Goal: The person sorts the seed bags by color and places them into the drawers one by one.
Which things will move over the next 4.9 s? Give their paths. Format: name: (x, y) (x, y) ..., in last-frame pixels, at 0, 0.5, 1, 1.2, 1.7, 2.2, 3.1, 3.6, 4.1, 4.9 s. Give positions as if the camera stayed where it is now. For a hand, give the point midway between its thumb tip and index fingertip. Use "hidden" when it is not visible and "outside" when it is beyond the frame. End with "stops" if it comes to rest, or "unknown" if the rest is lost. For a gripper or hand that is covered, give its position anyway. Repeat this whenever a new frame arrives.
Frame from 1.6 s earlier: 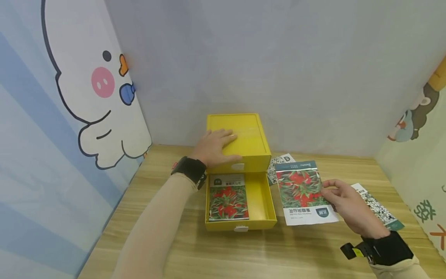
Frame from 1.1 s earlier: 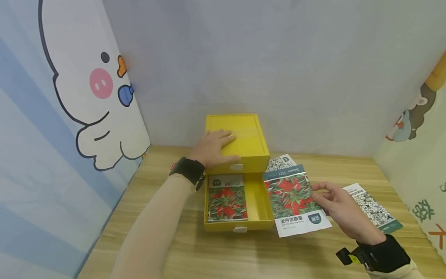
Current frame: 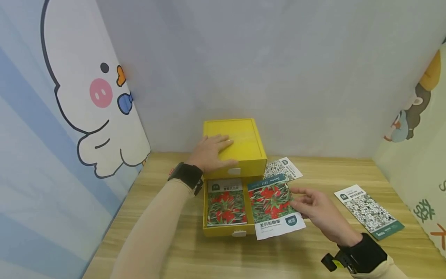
red flower seed packet: (275, 206) (271, 203) (264, 205) (261, 204) (250, 205) (253, 201) (249, 202) (245, 202) stops
right hand: (283, 192) (277, 195) (270, 197) (267, 198) (256, 197) (255, 193) (259, 198) (260, 201) (249, 229) (238, 228)

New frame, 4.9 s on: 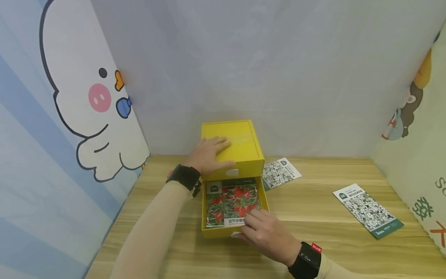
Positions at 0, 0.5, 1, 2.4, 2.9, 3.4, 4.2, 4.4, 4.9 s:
yellow drawer: (236, 219) (237, 219) (237, 216) (231, 201) (229, 196) (228, 192) (228, 188) stops
right hand: (237, 229) (237, 227) (239, 223) (236, 202) (233, 195) (233, 189) (233, 184) stops

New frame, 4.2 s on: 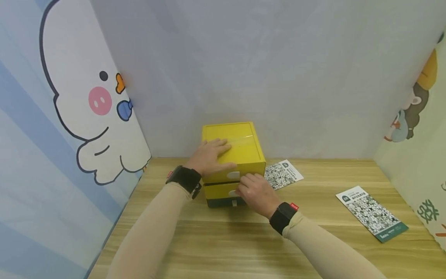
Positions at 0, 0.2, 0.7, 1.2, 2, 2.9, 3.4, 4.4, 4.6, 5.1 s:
dark green drawer: (228, 202) (228, 202) (228, 202) (228, 202) (228, 202) (234, 199) (234, 199) (235, 207) (235, 208) (236, 212)
right hand: (234, 187) (234, 185) (234, 184) (235, 185) (239, 204) (230, 201) (230, 202) (232, 216) (234, 221) (236, 229)

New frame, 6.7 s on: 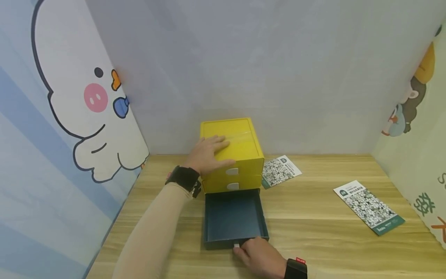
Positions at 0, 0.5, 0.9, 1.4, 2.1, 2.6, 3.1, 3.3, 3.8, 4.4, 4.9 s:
white flower seed packet: (280, 171) (280, 171) (280, 171) (280, 171) (277, 171) (279, 171) (279, 171) (279, 171) (280, 174) (283, 180) (286, 190)
right hand: (236, 250) (254, 237) (281, 177) (289, 157) (269, 164) (265, 171) (265, 172) (266, 173) (267, 175) (272, 182) (276, 192)

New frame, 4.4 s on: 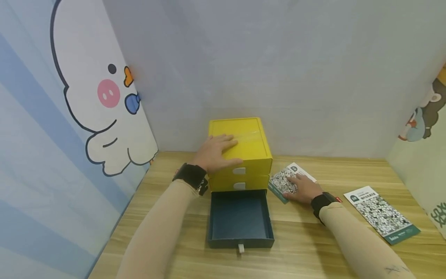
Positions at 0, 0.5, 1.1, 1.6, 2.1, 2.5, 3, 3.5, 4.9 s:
white flower seed packet: (291, 182) (294, 192) (295, 204) (298, 209) (302, 210) (302, 210) (302, 210) (301, 210) (312, 205)
right hand: (279, 184) (284, 194) (289, 206) (292, 210) (293, 199) (303, 201) (297, 205) (295, 206) (314, 192)

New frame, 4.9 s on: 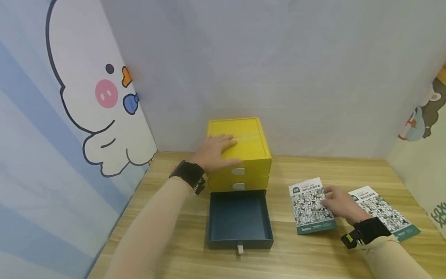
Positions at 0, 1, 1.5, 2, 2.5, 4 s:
white flower seed packet: (311, 205) (302, 204) (285, 217) (272, 220) (260, 222) (237, 213)
right hand: (313, 193) (305, 188) (286, 197) (274, 200) (265, 204) (245, 197)

